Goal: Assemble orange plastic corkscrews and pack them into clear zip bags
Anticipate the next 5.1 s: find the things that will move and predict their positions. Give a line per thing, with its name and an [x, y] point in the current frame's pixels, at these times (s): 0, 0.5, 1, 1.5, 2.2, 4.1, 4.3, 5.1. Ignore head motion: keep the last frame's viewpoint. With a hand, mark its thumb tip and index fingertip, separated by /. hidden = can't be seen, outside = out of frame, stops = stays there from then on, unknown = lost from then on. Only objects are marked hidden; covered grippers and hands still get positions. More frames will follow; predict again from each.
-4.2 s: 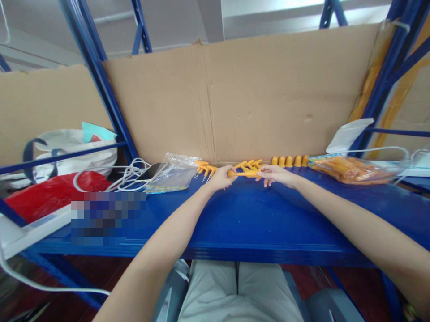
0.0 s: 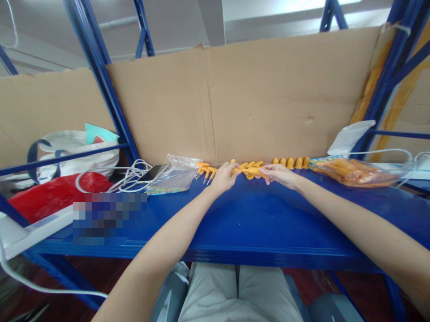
orange plastic corkscrew: [250, 170] [259, 153] [238, 166] [240, 167] [237, 170] stops
clear zip bag with printed header: hidden hidden hidden hidden hidden [180, 167] [170, 150] [227, 176]
left hand: [238, 171]/[239, 169] [241, 187]/[243, 173] [242, 189]/[243, 186] [242, 189]/[243, 187] [197, 179]/[192, 174] [169, 165]/[168, 165] [161, 139]/[154, 139] [225, 186]/[227, 189]
right hand: [256, 170]/[255, 174] [261, 156]/[264, 151] [241, 166]/[241, 165] [243, 174]/[239, 171] [244, 176]/[237, 173] stops

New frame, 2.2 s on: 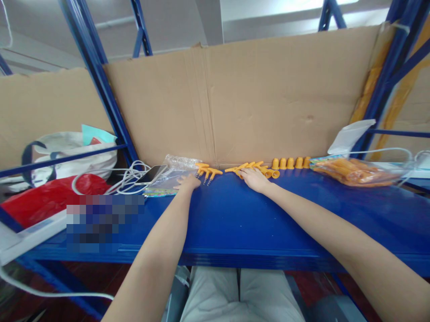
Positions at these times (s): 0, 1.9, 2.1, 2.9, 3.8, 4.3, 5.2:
orange plastic corkscrew: [236, 171] [236, 171] [236, 171] [236, 171] [255, 169] [267, 161] [269, 173]
clear zip bag with printed header: hidden [179, 169] [169, 151] [227, 177] [233, 179] [231, 177] [236, 179]
orange plastic corkscrew: [270, 171] [270, 171] [270, 171] [270, 171] [285, 170] [281, 169] hidden
left hand: [197, 180]/[191, 175] [168, 166]/[167, 166] [160, 140]/[153, 140] [225, 187]/[227, 190] [226, 183]/[223, 185] [228, 187]/[227, 185] [228, 187]/[227, 183]
right hand: [244, 176]/[237, 173] [243, 176]/[237, 174] [243, 176]/[238, 174] [242, 179]/[236, 173] [262, 172]/[261, 169] [270, 161]/[272, 156] [275, 164]/[272, 164]

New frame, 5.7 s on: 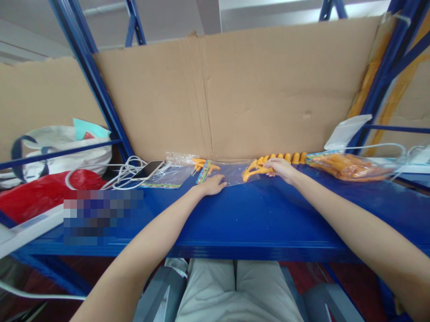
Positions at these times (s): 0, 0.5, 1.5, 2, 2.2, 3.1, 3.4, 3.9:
orange plastic corkscrew: [257, 172] [257, 172] [256, 172] [253, 174] stops
clear zip bag with printed header: [231, 174] [231, 174] [230, 175] [219, 177] [209, 179] [208, 179] [210, 178] [219, 177]
left hand: [226, 183]/[224, 177] [226, 183]/[227, 176] [226, 185]/[230, 174] [229, 180]/[237, 169] [231, 182]/[242, 179] [230, 187]/[234, 192] [232, 182]/[237, 185] [239, 184]/[250, 185]
right hand: [264, 167]/[264, 166] [265, 167]/[263, 166] [262, 168]/[259, 166] [260, 171]/[256, 167] [255, 172]/[252, 169] [257, 172]/[252, 168] [255, 173]/[251, 169] [245, 182]/[241, 181]

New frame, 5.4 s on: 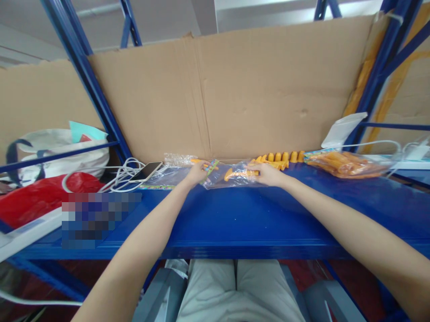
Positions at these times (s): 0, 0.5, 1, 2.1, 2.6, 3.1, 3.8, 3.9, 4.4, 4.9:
orange plastic corkscrew: [241, 174] [240, 173] [237, 169] [228, 182] [224, 182] stops
clear zip bag with printed header: [233, 174] [245, 173] [243, 171] [237, 175] [234, 175] [236, 175] [238, 176] [236, 177] [235, 172] [236, 177]
orange plastic corkscrew: hidden hidden hidden hidden [259, 162] [260, 167] [261, 169] [262, 168] [267, 153] [271, 167]
left hand: [211, 173]/[212, 166] [225, 178]/[223, 168] [219, 173]/[220, 167] [219, 174]/[220, 170] [215, 173]/[217, 171] [210, 175]/[212, 174] [218, 172]/[219, 166] [221, 175]/[221, 176] stops
right hand: [250, 177]/[240, 170] [250, 176]/[244, 173] [246, 174]/[238, 167] [241, 187]/[233, 181] [236, 179]/[233, 178] [264, 173]/[259, 166] [264, 172]/[263, 170] [265, 170]/[264, 170] [277, 149]/[273, 147] [274, 158]/[272, 157]

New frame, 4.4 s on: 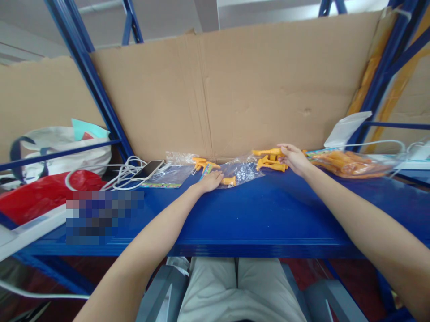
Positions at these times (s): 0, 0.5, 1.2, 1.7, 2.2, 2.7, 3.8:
clear zip bag with printed header: [236, 171] [238, 176] [238, 175] [239, 176] [249, 180] stops
orange plastic corkscrew: [269, 152] [273, 166] [281, 159] [261, 169] [249, 171] [238, 172] [238, 172]
left hand: [222, 173]/[225, 173] [222, 174]/[224, 172] [222, 174]/[224, 172] [222, 174]/[223, 172] [234, 177]/[232, 170] [233, 177]/[234, 175] [235, 173]/[234, 171]
right hand: [280, 148]/[275, 146] [276, 157]/[274, 156] [284, 149]/[277, 150] [267, 164]/[266, 163] unknown

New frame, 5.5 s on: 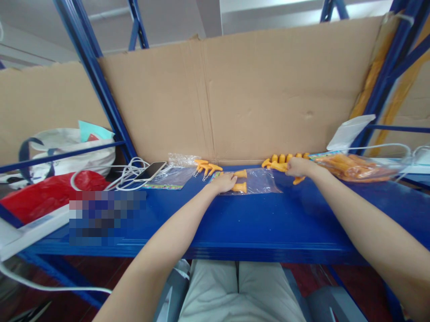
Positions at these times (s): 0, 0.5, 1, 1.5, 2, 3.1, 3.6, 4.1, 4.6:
orange plastic corkscrew: hidden [267, 177] [260, 182] [260, 177] [258, 172] [260, 181] [258, 176] [253, 178] [250, 175]
left hand: [237, 176]/[235, 174] [236, 173]/[234, 177] [236, 171]/[231, 178] [236, 170]/[231, 178] [233, 168]/[228, 177] [230, 168]/[229, 174] [231, 170]/[232, 172] [231, 168]/[233, 170] [232, 166]/[236, 167]

